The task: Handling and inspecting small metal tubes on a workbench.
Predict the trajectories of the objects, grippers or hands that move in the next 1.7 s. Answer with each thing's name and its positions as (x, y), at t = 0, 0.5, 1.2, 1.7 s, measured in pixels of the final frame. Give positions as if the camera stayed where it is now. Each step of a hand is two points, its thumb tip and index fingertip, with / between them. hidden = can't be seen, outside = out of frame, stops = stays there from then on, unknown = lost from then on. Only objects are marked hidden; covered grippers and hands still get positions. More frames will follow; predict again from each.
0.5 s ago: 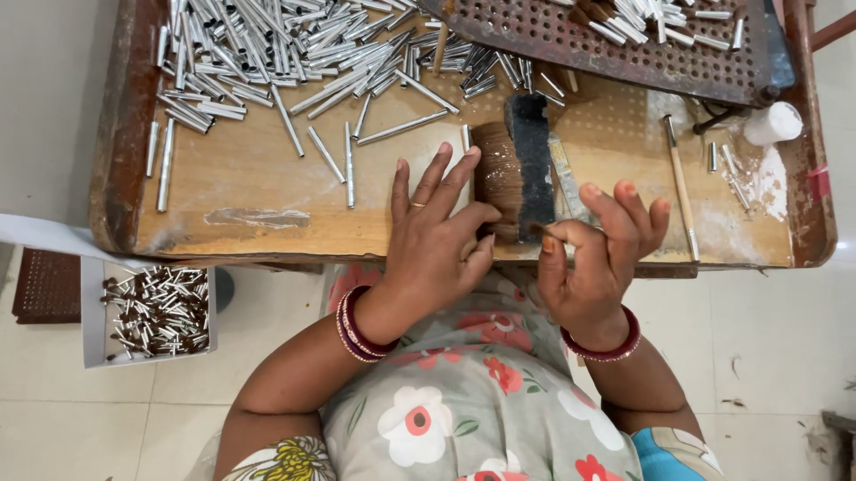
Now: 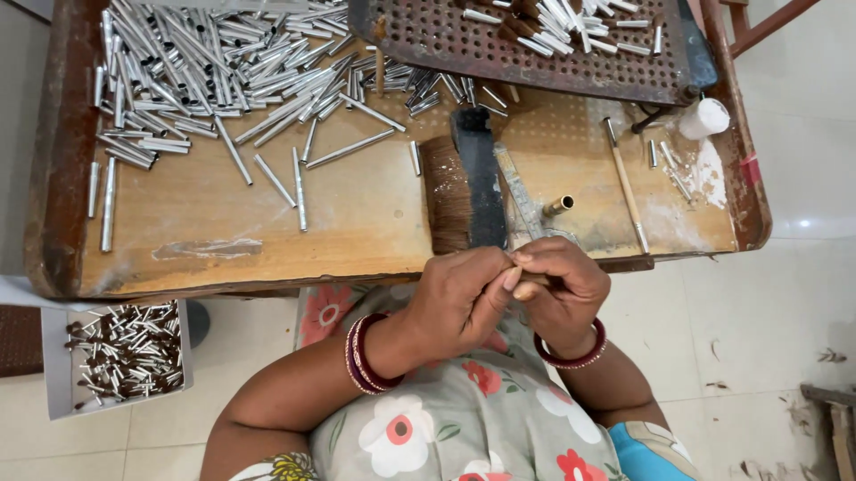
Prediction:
small tuft of brown bristles: (530, 277) (572, 200) stops
left hand: (514, 273)/(504, 281) (557, 209)/(567, 145) (549, 217)/(568, 142) (434, 198)/(423, 205)
right hand: (512, 280)/(523, 262) (585, 195)/(583, 193) (543, 260)/(585, 183) (543, 208)/(563, 196)

